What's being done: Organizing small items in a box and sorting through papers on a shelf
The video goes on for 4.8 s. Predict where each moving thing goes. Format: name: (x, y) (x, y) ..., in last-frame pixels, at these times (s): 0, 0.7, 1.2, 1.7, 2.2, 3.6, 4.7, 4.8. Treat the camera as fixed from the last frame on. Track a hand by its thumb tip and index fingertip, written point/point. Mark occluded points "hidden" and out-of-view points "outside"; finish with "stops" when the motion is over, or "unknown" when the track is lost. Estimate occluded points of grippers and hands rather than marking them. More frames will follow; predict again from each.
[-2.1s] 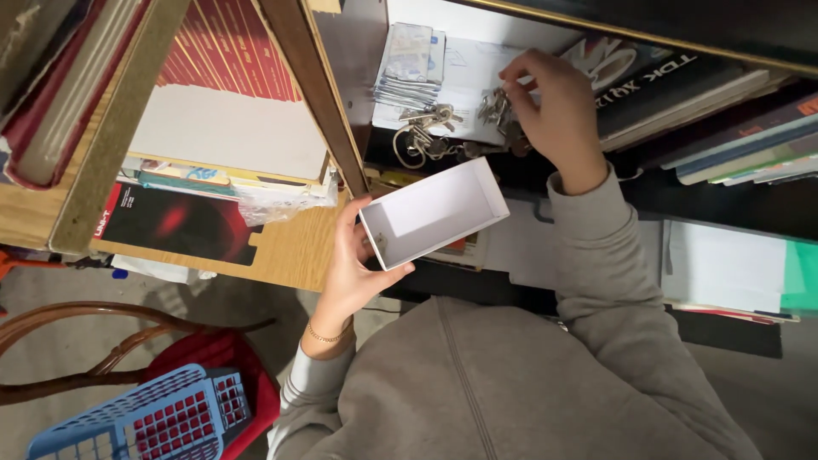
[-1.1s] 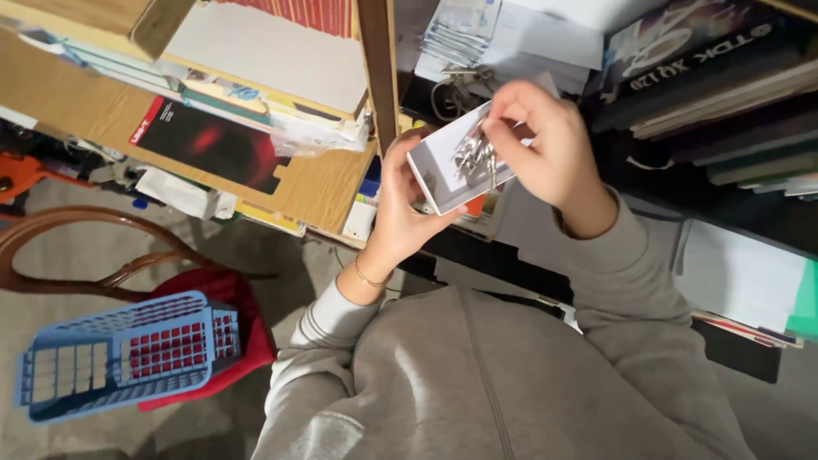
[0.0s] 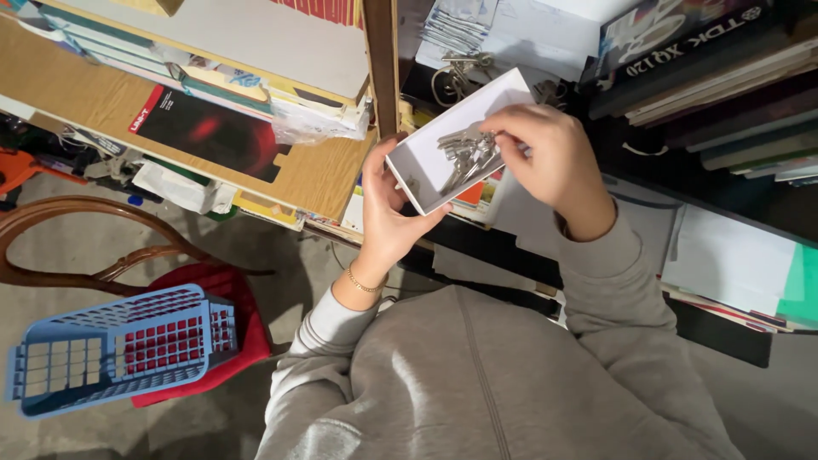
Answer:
white cardboard box: (463, 141) (464, 153) (467, 158) (468, 160) (466, 162) (457, 151) (449, 130) (443, 121)
large bunch of silver keys: (468, 152) (471, 162) (468, 157) (479, 143) (464, 160) (452, 183) (428, 160) (427, 152)
left hand: (450, 208)/(393, 144) (455, 210)/(402, 146) (456, 211)/(404, 146) (454, 213)/(409, 149) (454, 214)/(409, 151) (442, 216)/(386, 151) (429, 193)/(370, 129) (421, 183)/(367, 123)
right hand: (498, 135)/(484, 130) (478, 146)/(485, 140) (471, 144)/(477, 138) (483, 116)/(492, 119) (468, 136)/(472, 132) (490, 169)/(472, 148) (541, 110)/(541, 93) (566, 95)/(566, 80)

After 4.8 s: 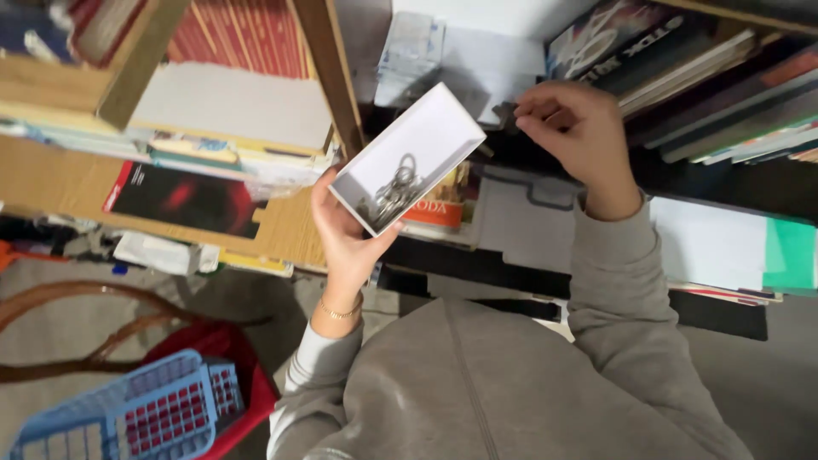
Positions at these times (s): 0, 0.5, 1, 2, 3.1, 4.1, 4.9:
white cardboard box: (406, 160) (392, 136) (389, 143) (445, 162) (425, 173) (433, 174) (415, 134)
large bunch of silver keys: (396, 192) (383, 171) (380, 174) (428, 193) (413, 200) (423, 204) (396, 169)
blue-headed keys on twine: hidden hidden (470, 111) (446, 88) (416, 154) (412, 176) (385, 141)
left hand: (396, 223)/(333, 173) (393, 203)/(317, 160) (388, 207)/(316, 163) (432, 221)/(376, 167) (422, 224)/(365, 172) (430, 229)/(367, 173) (408, 197)/(338, 142)
right hand: (519, 118)/(516, 104) (464, 127)/(464, 121) (474, 105)/(476, 105) (479, 50)/(482, 69) (431, 142)/(435, 137) (437, 157)/(426, 155) (520, 117)/(516, 109)

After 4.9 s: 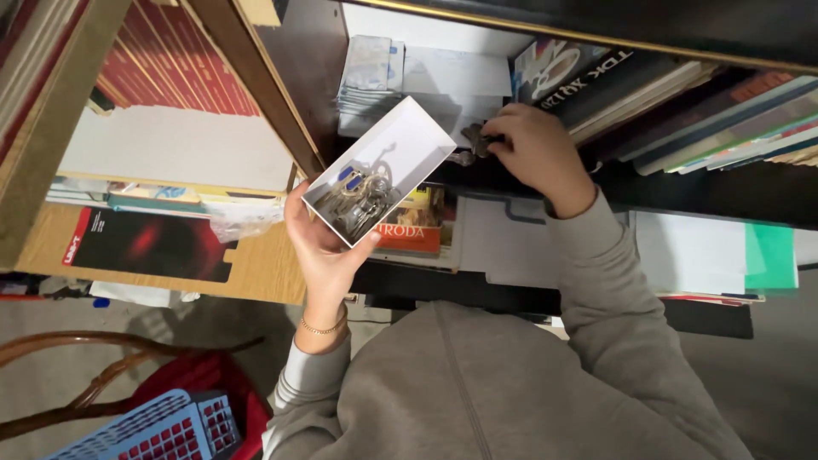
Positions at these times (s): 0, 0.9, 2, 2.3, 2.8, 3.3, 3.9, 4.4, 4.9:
white cardboard box: (380, 171) (401, 192) (392, 234) (392, 230) (394, 213) (383, 193) (413, 211) (411, 224) (416, 227)
large bunch of silver keys: (363, 210) (383, 232) (382, 271) (382, 265) hidden hidden hidden hidden hidden
blue-headed keys on twine: (350, 180) (371, 201) hidden hidden (366, 218) (353, 200) (388, 210) hidden hidden
small bunch of metal keys: (478, 138) (512, 115) (376, 233) (375, 231) (380, 224) hidden hidden hidden hidden
small ring of silver keys: hidden hidden (466, 163) (466, 163) (470, 155) (474, 148) (415, 203) (381, 224) (386, 232)
left hand: (378, 237)/(300, 186) (390, 252)/(328, 200) (392, 290)/(319, 230) (390, 290)/(319, 229) (381, 276)/(314, 219) (376, 253)/(308, 204) (409, 267)/(348, 212) (412, 280)/(341, 220) (409, 284)/(340, 227)
right hand: (489, 141)/(484, 133) (518, 81)/(511, 85) (385, 226)/(383, 219) (382, 226)/(381, 217) (441, 157)/(438, 153) (498, 145)/(492, 150) (433, 175)/(434, 178) (396, 211)/(393, 206) (396, 225)/(387, 215)

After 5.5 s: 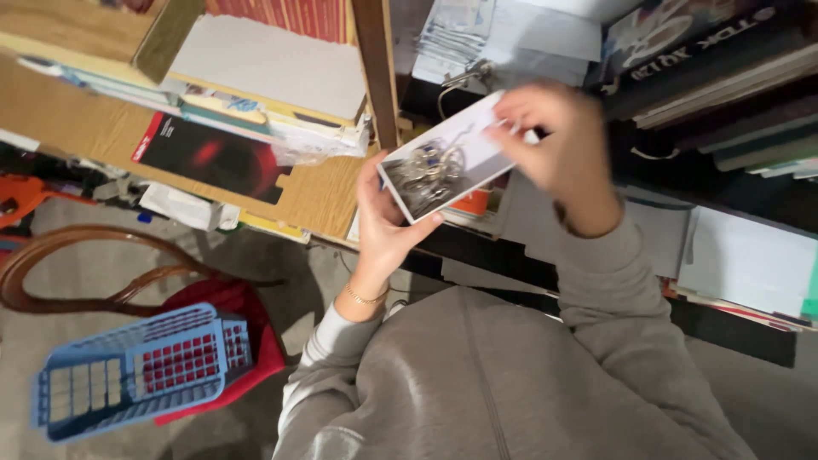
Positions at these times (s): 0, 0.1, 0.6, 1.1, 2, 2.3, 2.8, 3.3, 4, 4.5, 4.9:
white cardboard box: (454, 158) (444, 151) (404, 140) (437, 144) (462, 166) (449, 167) (382, 149) (370, 142) (393, 148) (417, 165) (450, 184)
small silver keys: hidden (530, 115) (524, 115) (542, 104) (430, 175) (418, 176) hidden hidden hidden hidden hidden
key on beige cord loop: (458, 91) (458, 91) (458, 91) (458, 91) (458, 91) (458, 91) (458, 91) (462, 103) (472, 117) (560, 115) (542, 128)
left hand: (434, 219)/(376, 155) (424, 212)/(369, 154) (398, 203)/(326, 148) (422, 208)/(359, 145) (447, 226)/(383, 160) (431, 230)/(368, 167) (377, 210)/(309, 167) (364, 203)/(296, 156) (391, 211)/(317, 160) (406, 226)/(343, 175) (429, 240)/(377, 182)
right hand: (491, 129)/(497, 116) (540, 85)/(547, 86) (530, 116)/(535, 116) (552, 105)/(559, 99) (455, 170)/(447, 174) (522, 139)/(505, 141) (513, 84)/(511, 80) (487, 73)/(471, 76) (476, 135)/(483, 137) (593, 35)/(603, 43) (639, 36)/(630, 63)

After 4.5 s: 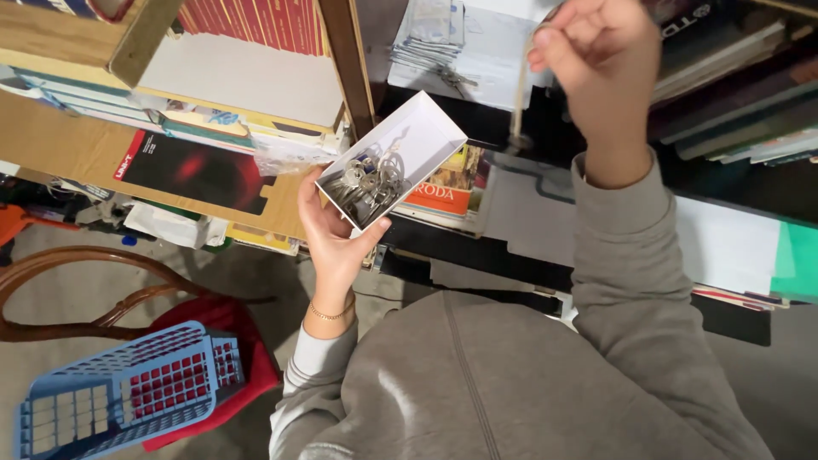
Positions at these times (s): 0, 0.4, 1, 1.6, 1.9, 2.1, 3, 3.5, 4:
white cardboard box: (391, 161) (424, 177) (418, 186) (434, 185) (433, 184) (423, 182) (421, 170) (404, 158) (392, 149)
key on beige cord loop: (519, 102) (494, 117) (454, 167) (428, 147) (413, 147) (438, 131) (439, 160) (422, 141) (409, 126)
left hand: (384, 220)/(320, 174) (408, 233)/(353, 179) (404, 243)/(349, 188) (419, 242)/(367, 183) (416, 242)/(362, 183) (408, 238)/(353, 185) (410, 228)/(346, 166) (399, 215)/(335, 154) (380, 206)/(321, 154)
right hand: (545, 27)/(554, 33) (577, 20)/(572, 44) (477, 89)/(492, 85) (438, 71)/(445, 67) (454, 74)/(464, 70) (507, 69)/(519, 70) (461, 147)/(439, 144) (410, 165)/(393, 145) (467, 82)/(469, 68)

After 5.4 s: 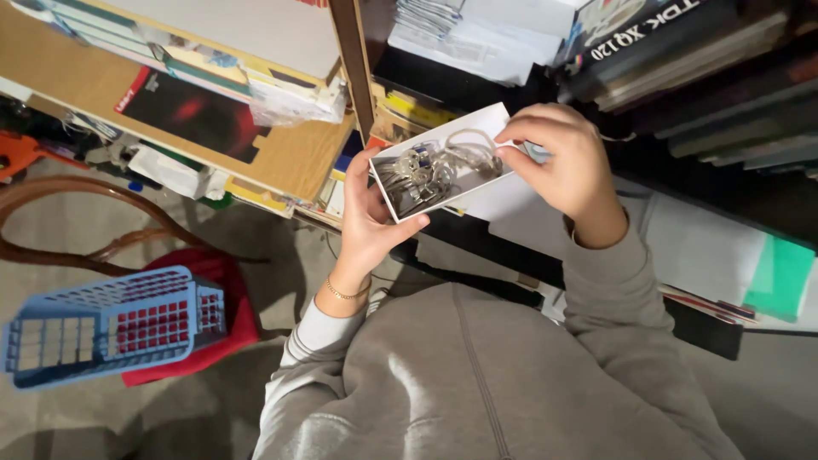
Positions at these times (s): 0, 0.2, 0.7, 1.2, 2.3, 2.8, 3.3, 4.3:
white cardboard box: (445, 162) (459, 182) (409, 238) (243, 270) (144, 191) (146, 125) (223, 31) hidden
key on beige cord loop: (470, 151) (484, 169) (436, 230) (271, 261) (167, 181) (171, 125) (245, 36) hidden
ring of round-headed keys: (493, 161) (494, 184) (452, 241) (294, 271) (192, 198) (189, 149) hidden hidden
left hand: (423, 220)/(370, 149) (435, 239)/(379, 171) (386, 301)/(319, 222) (210, 331)/(133, 284) (105, 237)/(49, 198) (116, 163)/(72, 113) (190, 45)/(175, 3) (252, 32)/(240, 11)
right hand: (501, 142)/(497, 140) (523, 175)/(521, 146) (473, 265)/(471, 169) (319, 296)/(315, 198) (212, 219)/(211, 142) (177, 159)/(202, 90) (252, 79)/(270, 25) (341, 69)/(343, 85)

